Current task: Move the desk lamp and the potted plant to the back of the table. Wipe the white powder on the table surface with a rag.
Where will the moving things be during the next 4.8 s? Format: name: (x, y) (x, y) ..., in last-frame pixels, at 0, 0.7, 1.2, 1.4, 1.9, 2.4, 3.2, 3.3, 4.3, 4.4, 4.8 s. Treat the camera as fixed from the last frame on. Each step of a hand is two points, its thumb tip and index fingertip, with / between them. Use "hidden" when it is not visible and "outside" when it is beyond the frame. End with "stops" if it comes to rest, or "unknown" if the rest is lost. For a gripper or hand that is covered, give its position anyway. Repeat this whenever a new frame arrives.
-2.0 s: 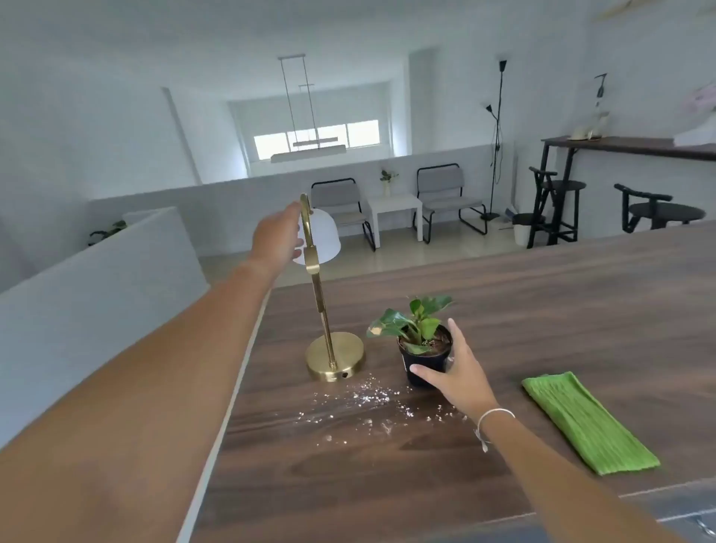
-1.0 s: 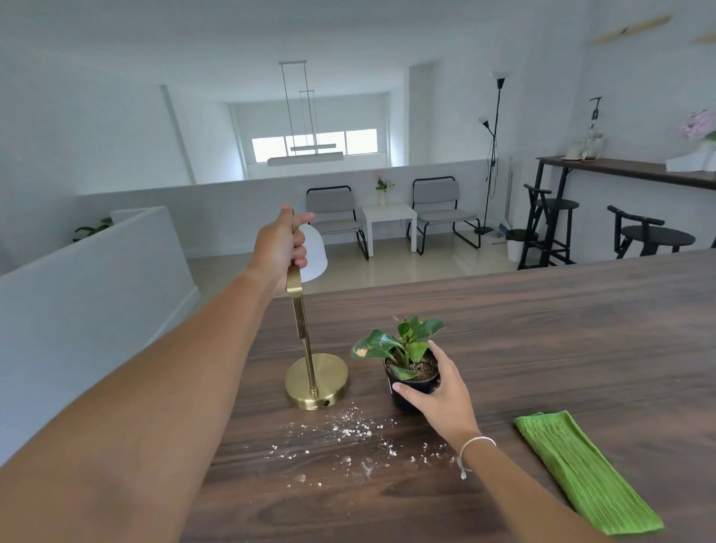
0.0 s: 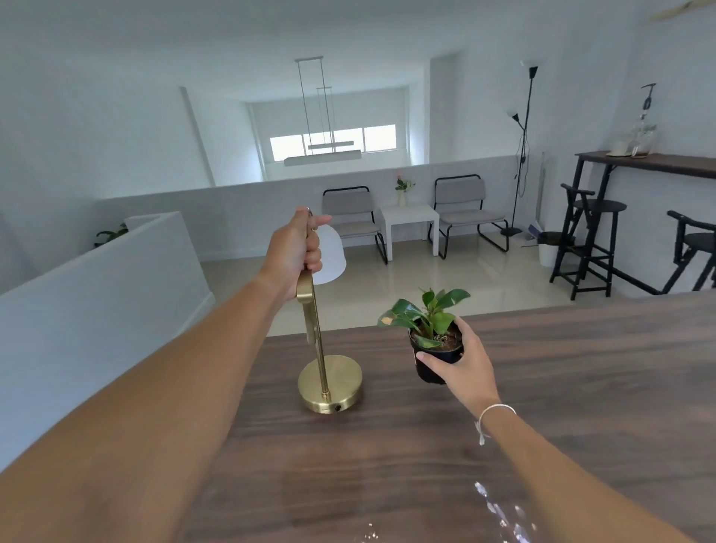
brass desk lamp with white shade: (312, 319) (335, 305) stops
left hand: (306, 210)/(333, 221) (324, 209)/(348, 221) (313, 212)/(324, 223) (307, 228)/(316, 235) (317, 417)/(332, 399) outside outside outside outside outside outside
right hand: (418, 355)/(447, 316) (422, 349)/(448, 315) (434, 352)/(469, 310) (446, 372)/(486, 325) outside/(559, 471) outside outside outside/(559, 535) outside outside outside

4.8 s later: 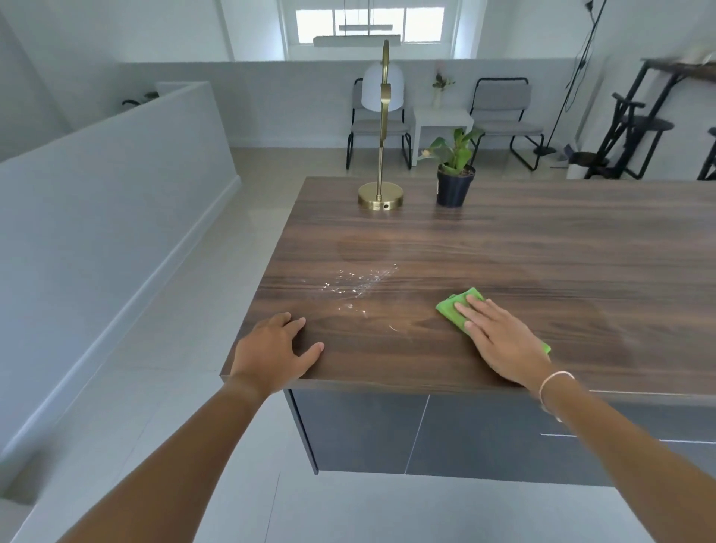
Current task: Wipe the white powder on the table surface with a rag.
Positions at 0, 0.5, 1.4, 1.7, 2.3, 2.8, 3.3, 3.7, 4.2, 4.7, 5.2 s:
green rag: (488, 324) (487, 322) (397, 266) (367, 237) (315, 258) (288, 261) (333, 264) (431, 266) (476, 267) (477, 258) (484, 263)
left hand: (320, 341)/(302, 314) (314, 325)/(308, 305) (311, 314)/(308, 304) (313, 314)/(311, 302) (307, 319)/(305, 303) (297, 329)/(295, 311) (288, 326)/(289, 313) (308, 294)/(309, 285) (354, 263)/(354, 253) (364, 266)/(361, 258) (364, 265)/(361, 259)
right hand: (467, 321)/(456, 301) (464, 320)/(456, 298) (391, 279)/(368, 271) (351, 242)/(340, 232) (304, 269)/(286, 262) (278, 270)/(260, 265) (327, 270)/(310, 261) (422, 271)/(407, 258) (464, 272)/(450, 259) (463, 265)/(449, 253) (470, 269)/(455, 256)

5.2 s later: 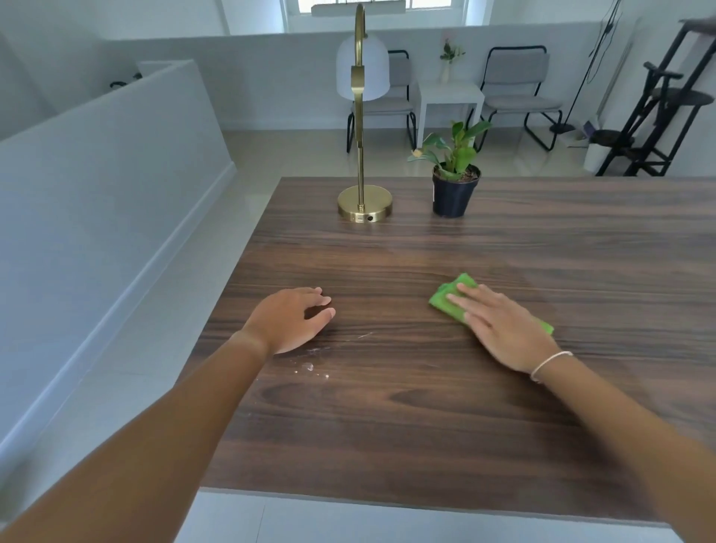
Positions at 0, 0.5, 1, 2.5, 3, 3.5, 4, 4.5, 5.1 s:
green rag: (486, 309) (442, 349) (330, 398) (414, 430) (552, 456) (549, 457) (473, 466) (374, 409) (251, 388)
left hand: (332, 308)/(332, 295) (275, 315)/(280, 308) (215, 361)/(227, 354) (260, 348)/(250, 374) (396, 379)/(386, 368) (396, 380)/(385, 363) (340, 389)/(338, 382) (285, 396)/(288, 389) (171, 423)/(193, 413)
right hand: (468, 311)/(449, 290) (427, 351)/(402, 329) (315, 410)/(291, 384) (398, 448)/(371, 403) (544, 477)/(491, 417) (540, 478)/(484, 420) (461, 495)/(414, 446) (355, 421)/(332, 389) (231, 395)/(210, 373)

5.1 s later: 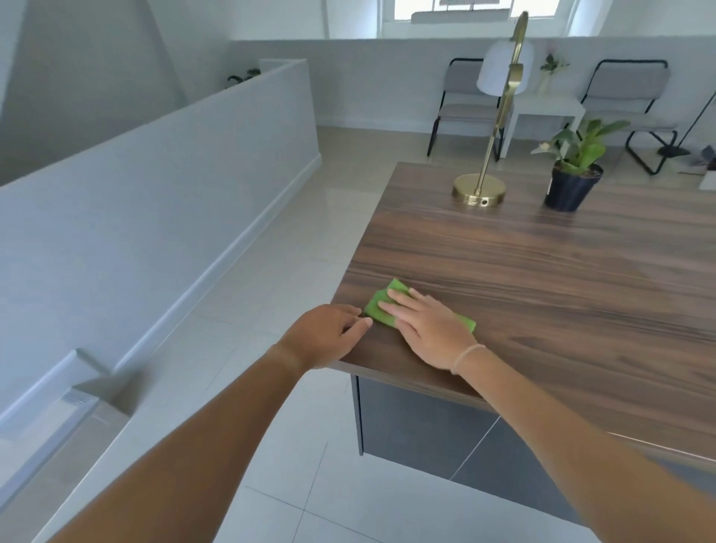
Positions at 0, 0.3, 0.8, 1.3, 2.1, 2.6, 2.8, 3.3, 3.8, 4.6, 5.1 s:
green rag: (414, 313) (462, 279) (437, 273) (444, 324) (369, 318) (453, 357) (435, 352) (443, 335) (409, 306) (462, 294) (507, 308)
left hand: (370, 317)/(371, 321) (381, 328)/(380, 335) (377, 324)/(378, 334) (420, 310)/(421, 302) (394, 328)/(390, 304) (497, 379)/(487, 343) (476, 373)/(467, 337) (490, 351)/(478, 319) (448, 314)/(437, 289) (392, 324)/(378, 290) (442, 318)/(431, 287)
right hand: (400, 315)/(381, 297) (444, 276)/(430, 261) (418, 271)/(402, 257) (501, 298)/(495, 274) (516, 312)/(514, 290) (515, 313)/(513, 291) (515, 314)/(512, 292) (518, 313)/(514, 292) (526, 314)/(518, 293) (446, 298)/(438, 277) (496, 304)/(488, 280)

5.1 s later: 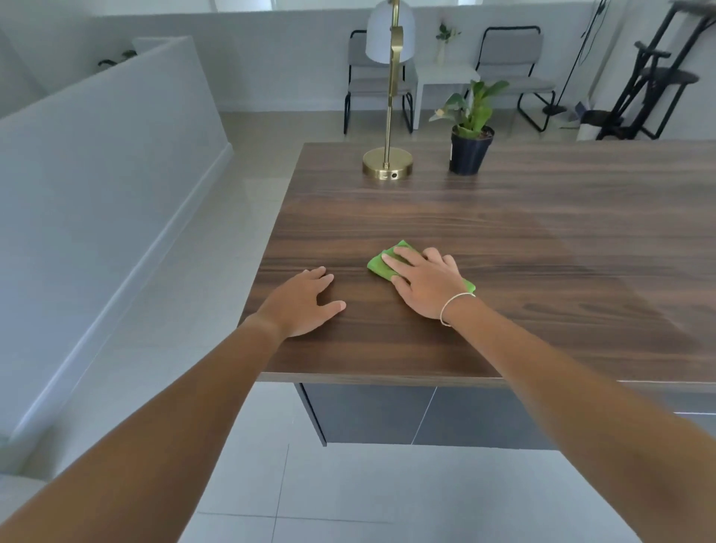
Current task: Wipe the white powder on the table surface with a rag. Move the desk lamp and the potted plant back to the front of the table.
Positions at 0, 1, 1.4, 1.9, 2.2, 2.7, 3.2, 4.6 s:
brass desk lamp with white shade: (393, 84) (393, 84) (393, 84) (393, 84) (393, 84) (393, 84) (390, 83) (368, 122)
small plant in black pot: (471, 131) (471, 131) (471, 131) (471, 131) (471, 131) (471, 131) (467, 133) (483, 176)
green rag: (417, 272) (611, 295) (620, 298) stops
left hand: (344, 301)/(331, 270) (405, 292)/(392, 264) (395, 283)/(383, 255) (375, 236)/(364, 215) (379, 150)/(371, 140) outside/(366, 11) outside outside
right hand: (395, 274)/(386, 251) (596, 281)/(597, 260) (577, 274)/(586, 255) (473, 216)/(493, 195) (470, 176)/(494, 155) (460, 133)/(492, 109) (455, 141)/(485, 118) (469, 190)/(499, 160)

